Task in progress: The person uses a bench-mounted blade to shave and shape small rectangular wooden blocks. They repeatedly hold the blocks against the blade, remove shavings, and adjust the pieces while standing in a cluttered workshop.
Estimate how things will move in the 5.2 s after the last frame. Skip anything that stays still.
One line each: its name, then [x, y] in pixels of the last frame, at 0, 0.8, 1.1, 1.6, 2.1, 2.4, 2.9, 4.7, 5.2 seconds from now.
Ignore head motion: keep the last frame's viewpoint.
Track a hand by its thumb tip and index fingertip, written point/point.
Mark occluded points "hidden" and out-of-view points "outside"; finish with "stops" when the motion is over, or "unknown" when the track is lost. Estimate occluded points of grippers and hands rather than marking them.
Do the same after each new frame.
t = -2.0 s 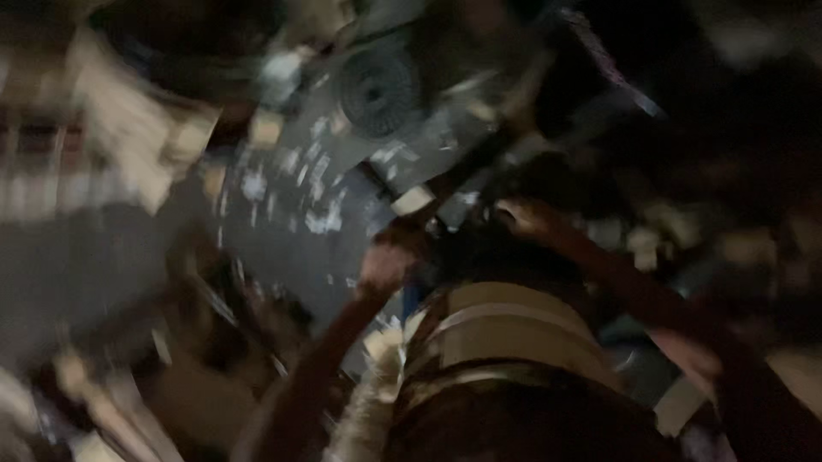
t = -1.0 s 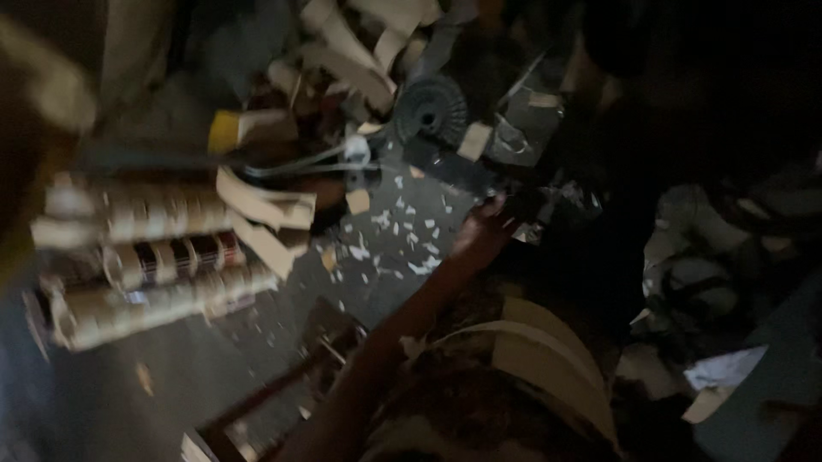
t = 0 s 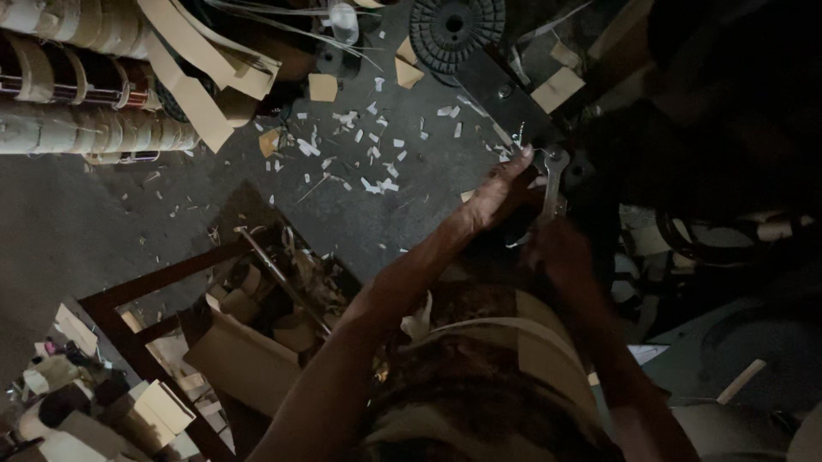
steel open-ended wrench: [551, 203] [550, 212] [549, 216] [546, 100] [537, 150] [548, 135] [467, 97] hidden hidden
left hand: [523, 151]/[547, 158] [477, 184]/[515, 179] [482, 184]/[515, 182] [492, 157]/[473, 140] [497, 152]/[492, 134] [503, 159]/[496, 135] [484, 150]/[488, 139] [460, 168]/[456, 163] [481, 194]/[479, 181]
right hand: [537, 223]/[529, 228] [441, 165]/[455, 137] [510, 200]/[507, 190] [570, 87]/[547, 92] [551, 145]/[535, 132] [547, 132]/[539, 122] [456, 99]/[459, 93] outside [562, 155]/[556, 142]

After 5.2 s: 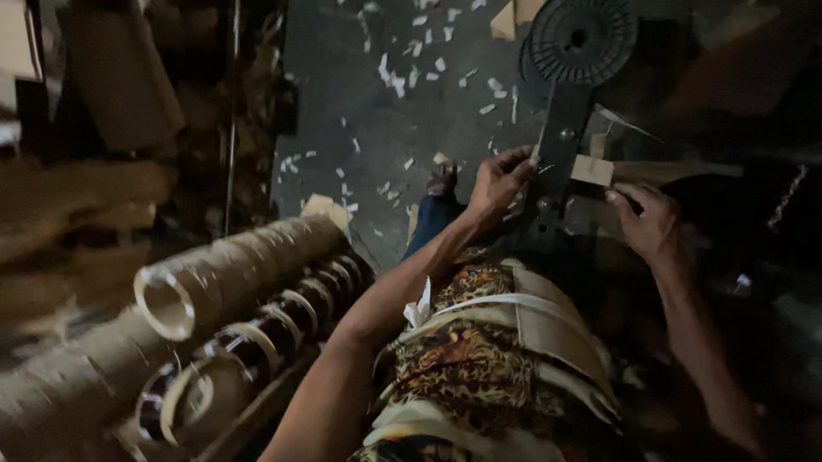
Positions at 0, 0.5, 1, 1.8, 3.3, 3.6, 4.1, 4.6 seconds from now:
pale rectangular wooden block: [592, 171] [590, 166] [667, 133] [674, 141] [613, 140] [623, 105] [634, 132] [634, 154]
left hand: [531, 161]/[534, 150] [522, 166]/[525, 154] [534, 163]/[549, 134] [561, 146]/[584, 100] [584, 180]/[536, 118] [583, 182]/[544, 121] [588, 176]/[558, 122] [593, 175]/[549, 122]
right hand: [612, 198]/[616, 185] [615, 174]/[604, 164] [655, 150]/[652, 149] [675, 152]/[699, 149] [622, 149]/[618, 139] [633, 101]/[617, 99] [679, 137]/[668, 131] [664, 158]/[660, 141]

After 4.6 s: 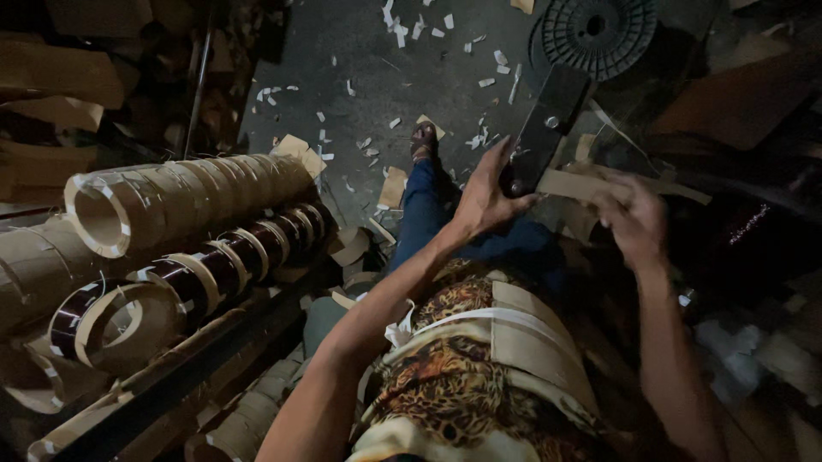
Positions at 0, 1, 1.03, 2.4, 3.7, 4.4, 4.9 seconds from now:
pale rectangular wooden block: [575, 186] [529, 174] [529, 175] [535, 181] [556, 198] [561, 199] [555, 209]
brown rectangular wooden block: hidden [554, 166] [553, 166] [587, 193] [595, 210] [599, 214] [588, 225]
left hand: [534, 197]/[508, 136] [514, 175]/[563, 131] [516, 180]/[560, 129] [561, 202]/[591, 139] [594, 241]/[604, 193] [593, 245]/[607, 200] [582, 251]/[594, 217]
right hand: [598, 197]/[600, 180] [574, 202]/[573, 195] [573, 203]/[570, 195] [603, 213]/[590, 203] [621, 259]/[632, 239] [620, 261]/[624, 251] [598, 254]/[602, 217]

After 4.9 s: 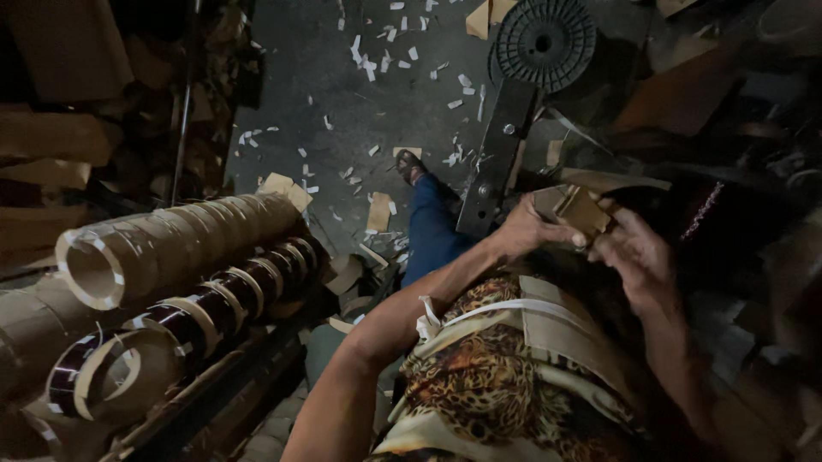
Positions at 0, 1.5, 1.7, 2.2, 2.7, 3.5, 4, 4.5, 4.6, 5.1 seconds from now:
pale rectangular wooden block: [550, 201] [420, 183] [452, 197] [544, 236] [519, 215] [528, 229] [535, 238] [454, 175] [473, 178] [491, 182]
brown rectangular wooden block: [584, 213] [571, 230] [588, 217] [616, 231] [572, 219] [565, 215] [560, 193] [565, 209] [560, 210] [538, 190]
left hand: [582, 238]/[588, 205] [452, 177]/[454, 175] [434, 183]/[431, 175] [525, 239]/[550, 212] [535, 216]/[544, 228] [573, 238]/[582, 226] [531, 257]/[533, 265] [477, 194]/[447, 177] [496, 210]/[457, 182] [502, 212]/[475, 189]
right hand: [598, 239]/[596, 204] [558, 219]/[553, 218] [584, 207]/[587, 194] [591, 235]/[596, 214] [571, 215]/[562, 197] [570, 206]/[556, 194] [558, 194]/[561, 173] [570, 214]/[558, 207] [564, 220]/[559, 211] [544, 191]/[538, 193]

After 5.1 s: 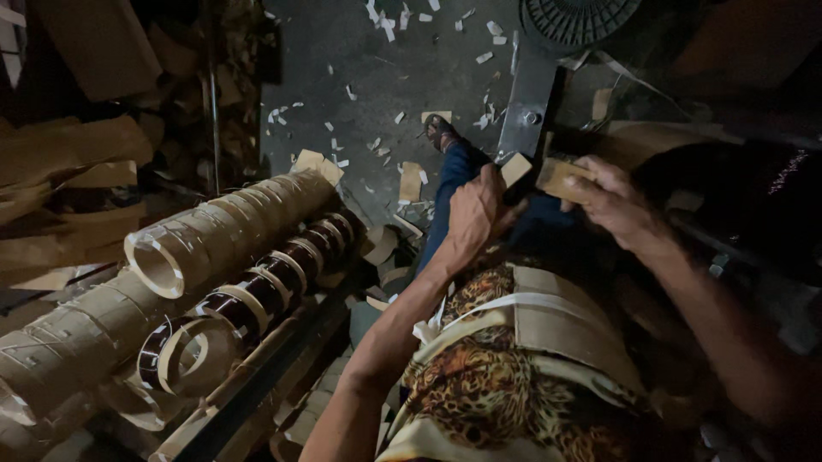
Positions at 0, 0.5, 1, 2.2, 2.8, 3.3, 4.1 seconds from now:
pale rectangular wooden block: [514, 169] [518, 182] [507, 183] [537, 189] [550, 187] [563, 174] [517, 154]
brown rectangular wooden block: [564, 180] [566, 172] [558, 168] [591, 164] [595, 158] [604, 149] [597, 158]
left hand: [526, 202]/[497, 178] [529, 204]/[503, 176] [531, 204]/[504, 178] [550, 207]/[522, 179] [558, 206]/[529, 184] [570, 201]/[542, 180] [527, 163]/[525, 145]
right hand: [570, 181]/[565, 181] [571, 170]/[561, 166] [551, 172]/[564, 171] [589, 161]/[586, 160] [590, 145]/[598, 152] [603, 153]/[602, 143] [597, 167]/[596, 145]

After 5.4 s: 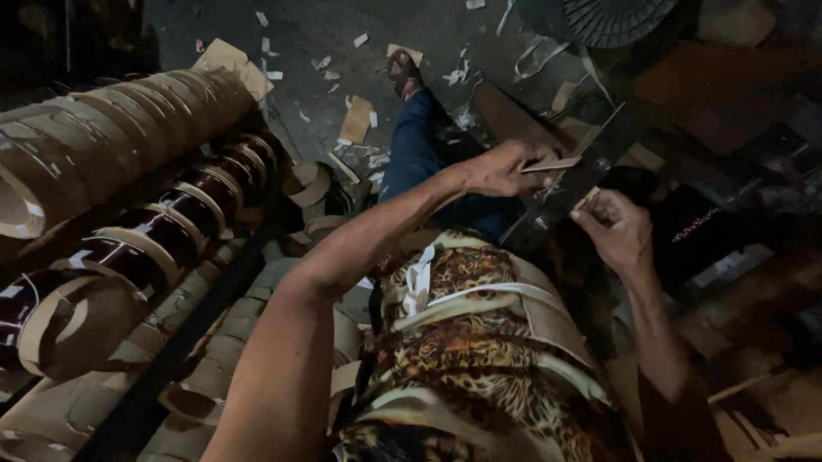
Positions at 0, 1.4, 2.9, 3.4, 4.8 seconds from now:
pale rectangular wooden block: [550, 164] [529, 177] [507, 166] [554, 156] [547, 178]
brown rectangular wooden block: [586, 200] [570, 215] [570, 215] [570, 215] [598, 206]
left hand: [546, 183]/[556, 172] [524, 192]/[522, 187] [518, 185]/[516, 185] [568, 193]/[556, 181] [550, 196]/[554, 183]
right hand: [577, 212]/[585, 205] [544, 249]/[546, 235] [516, 245]/[523, 224] [499, 237]/[515, 215] [604, 204]/[610, 200]

